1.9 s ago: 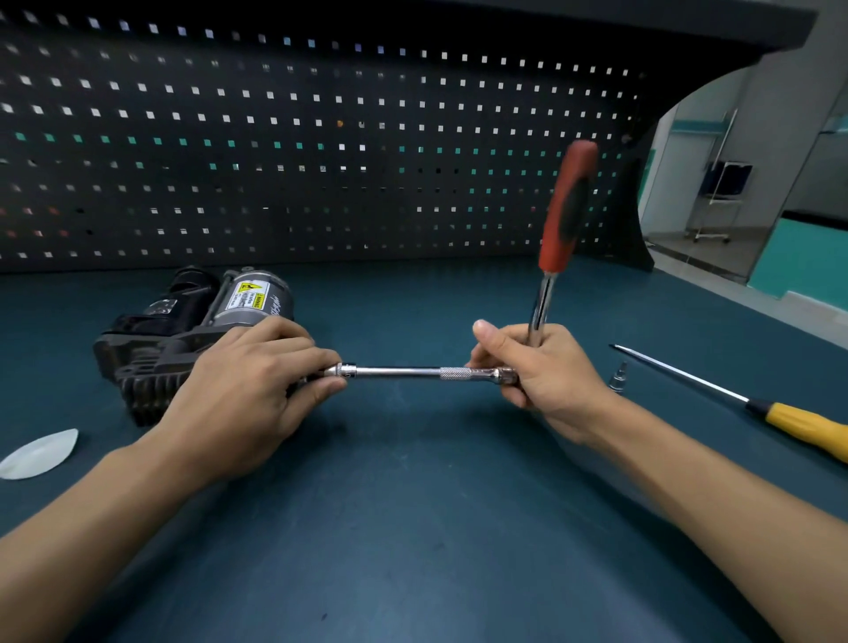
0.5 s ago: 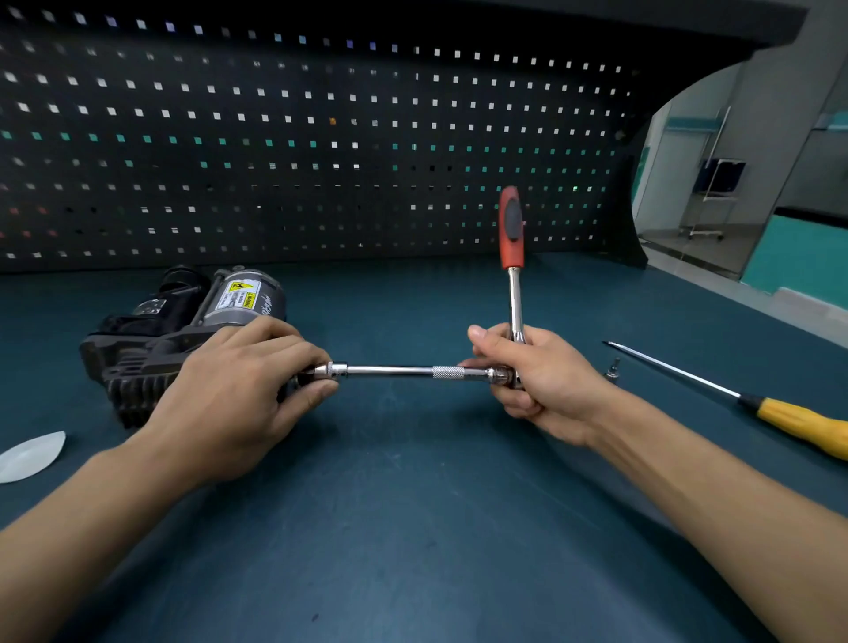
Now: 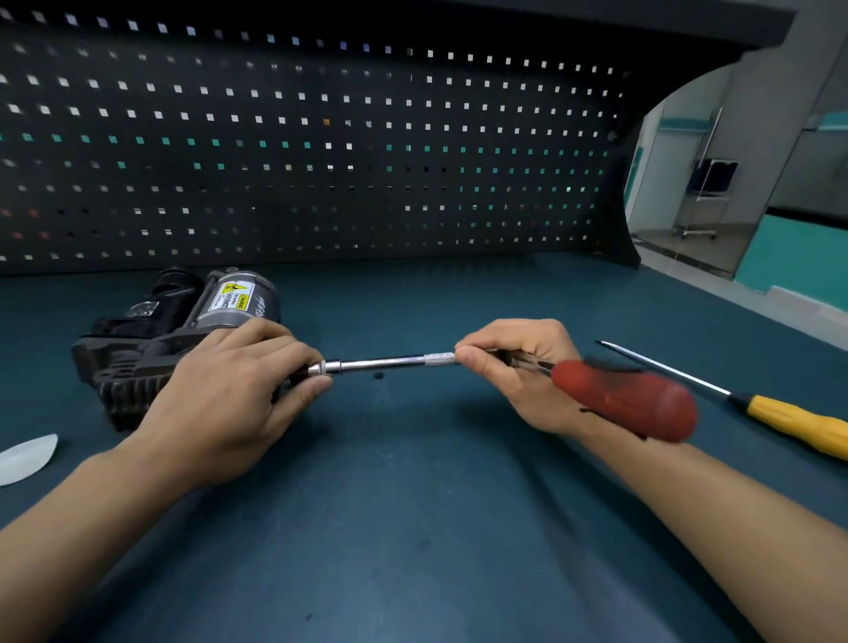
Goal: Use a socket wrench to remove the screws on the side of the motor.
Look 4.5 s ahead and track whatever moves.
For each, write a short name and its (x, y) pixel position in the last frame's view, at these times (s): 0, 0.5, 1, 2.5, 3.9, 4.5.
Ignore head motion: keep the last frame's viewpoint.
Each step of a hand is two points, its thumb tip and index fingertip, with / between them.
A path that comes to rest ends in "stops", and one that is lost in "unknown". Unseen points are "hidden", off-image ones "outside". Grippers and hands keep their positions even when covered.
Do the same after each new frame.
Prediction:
red-handled ratchet socket wrench with extension bar: (509, 358) (493, 374) (492, 379) (509, 358) (490, 381) (491, 382)
right hand: (456, 349)/(452, 357) (479, 307)/(466, 354) (469, 334)/(461, 369) (449, 358)/(452, 364) (463, 327)/(468, 366) (455, 336)/(474, 368)

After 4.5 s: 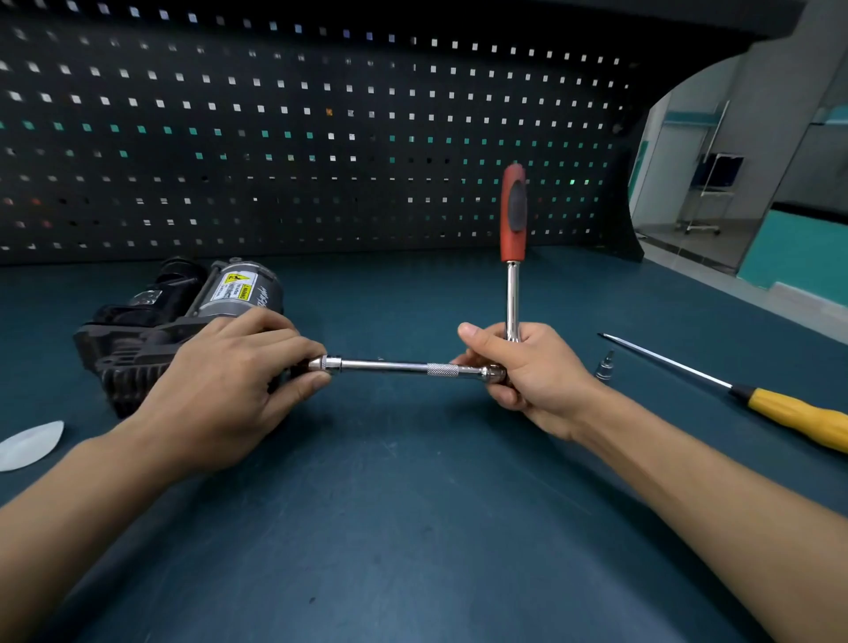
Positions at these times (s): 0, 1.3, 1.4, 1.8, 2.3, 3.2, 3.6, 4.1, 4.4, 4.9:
red-handled ratchet socket wrench with extension bar: (493, 373) (515, 345) (514, 345) (492, 369) (493, 374) (494, 366) (495, 376) (517, 340) stops
right hand: (458, 327)/(476, 358) (453, 336)/(460, 355) (454, 331)/(457, 357) (455, 316)/(466, 360) (460, 318)/(468, 360) (472, 323)/(470, 360) (455, 337)/(482, 355) (458, 333)/(469, 356) (457, 342)/(466, 358) (461, 337)/(462, 348)

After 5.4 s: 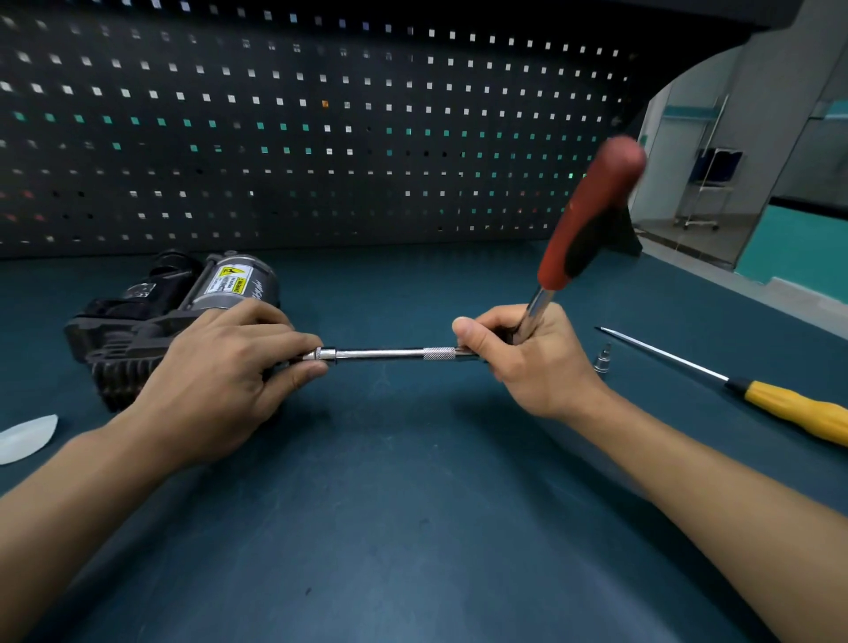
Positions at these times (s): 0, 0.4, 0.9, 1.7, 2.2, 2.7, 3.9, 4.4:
red-handled ratchet socket wrench with extension bar: (514, 338) (487, 357) (490, 363) (491, 370) (492, 363) (491, 365) (508, 345) (503, 341)
right hand: (454, 319)/(461, 349) (457, 307)/(460, 351) (455, 308)/(467, 352) (460, 318)/(463, 353) (468, 315)/(465, 348) (463, 317)/(466, 348) (446, 354)/(463, 350) (455, 351)/(456, 342)

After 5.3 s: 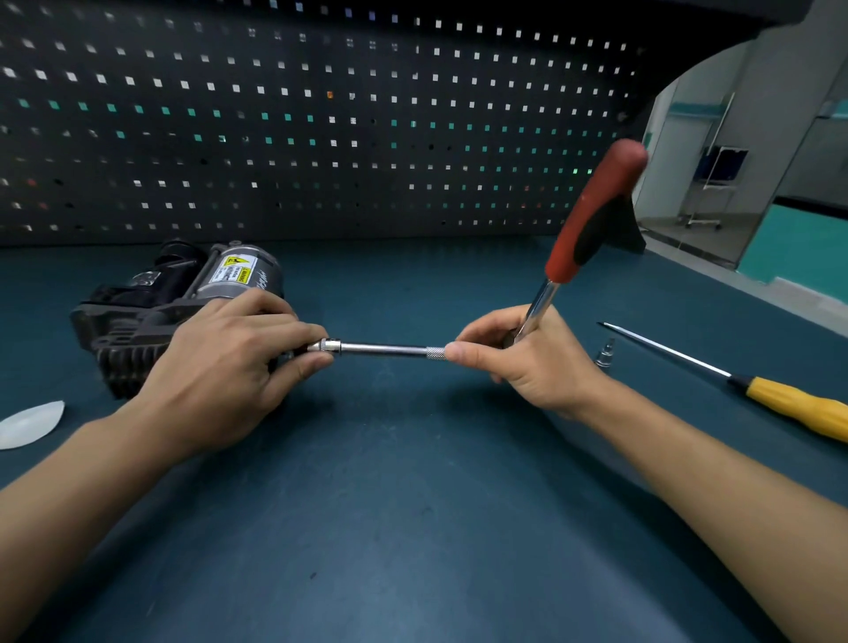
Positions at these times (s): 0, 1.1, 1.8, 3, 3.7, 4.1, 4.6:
red-handled ratchet socket wrench with extension bar: (515, 339) (495, 354) (497, 348) (515, 332) (502, 342) stops
right hand: (441, 348)/(453, 352) (462, 310)/(463, 333) (476, 297)/(465, 339) (449, 338)/(473, 348) (455, 357)/(460, 344) (456, 354)/(453, 340) (455, 353)/(453, 331)

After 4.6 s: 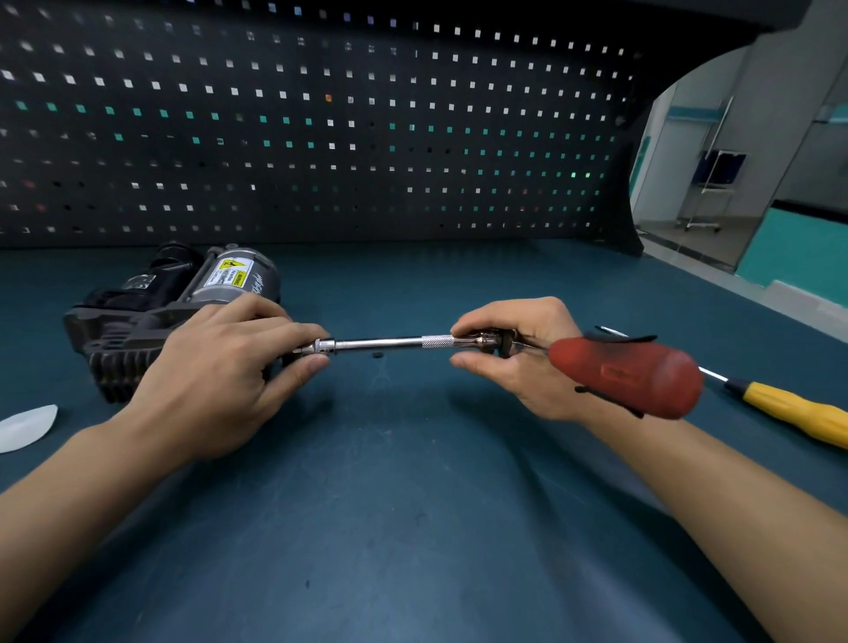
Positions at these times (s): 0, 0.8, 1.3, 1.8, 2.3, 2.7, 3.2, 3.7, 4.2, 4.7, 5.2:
red-handled ratchet socket wrench with extension bar: (502, 342) (517, 333) (493, 357) (493, 353) (492, 361) (489, 356) (502, 341) (502, 340) (490, 356) stops
right hand: (451, 357)/(448, 334) (447, 322)/(454, 319) (461, 296)/(460, 322) (472, 316)/(476, 337) (455, 317)/(483, 333) (457, 314)/(463, 345) (445, 356)/(449, 343) (441, 346)/(446, 343) (455, 299)/(451, 327) (469, 291)/(460, 325) (471, 306)/(468, 338)

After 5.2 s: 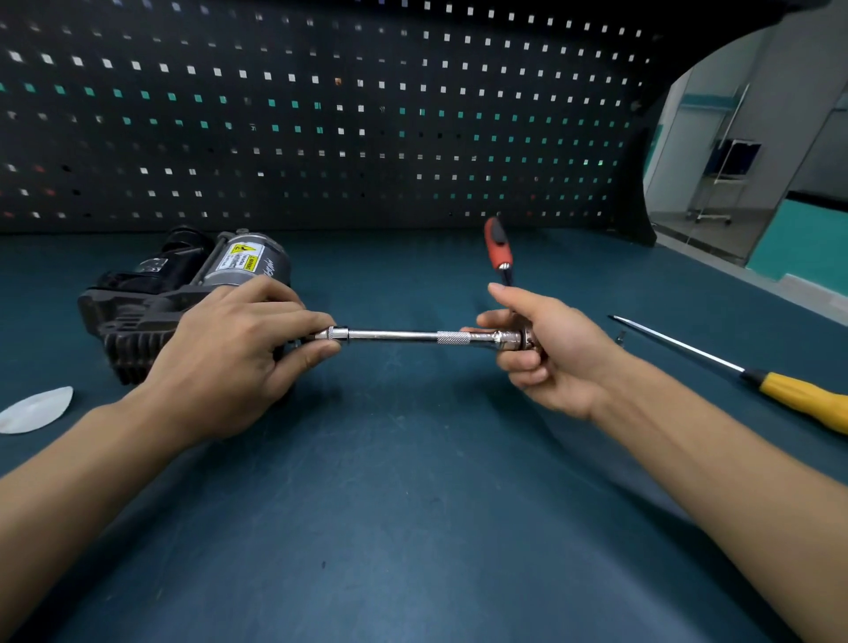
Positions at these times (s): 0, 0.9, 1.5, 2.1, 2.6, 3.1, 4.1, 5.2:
red-handled ratchet socket wrench with extension bar: (507, 341) (523, 328) (530, 324) (508, 349) (507, 344) (507, 349) (528, 325) (516, 328)
right hand: (485, 292)/(482, 324) (457, 328)/(469, 332) (462, 308)/(467, 333) (485, 277)/(481, 325) (484, 295)/(478, 330) (476, 312)/(479, 338) (462, 328)/(476, 336) (467, 338)/(466, 323)

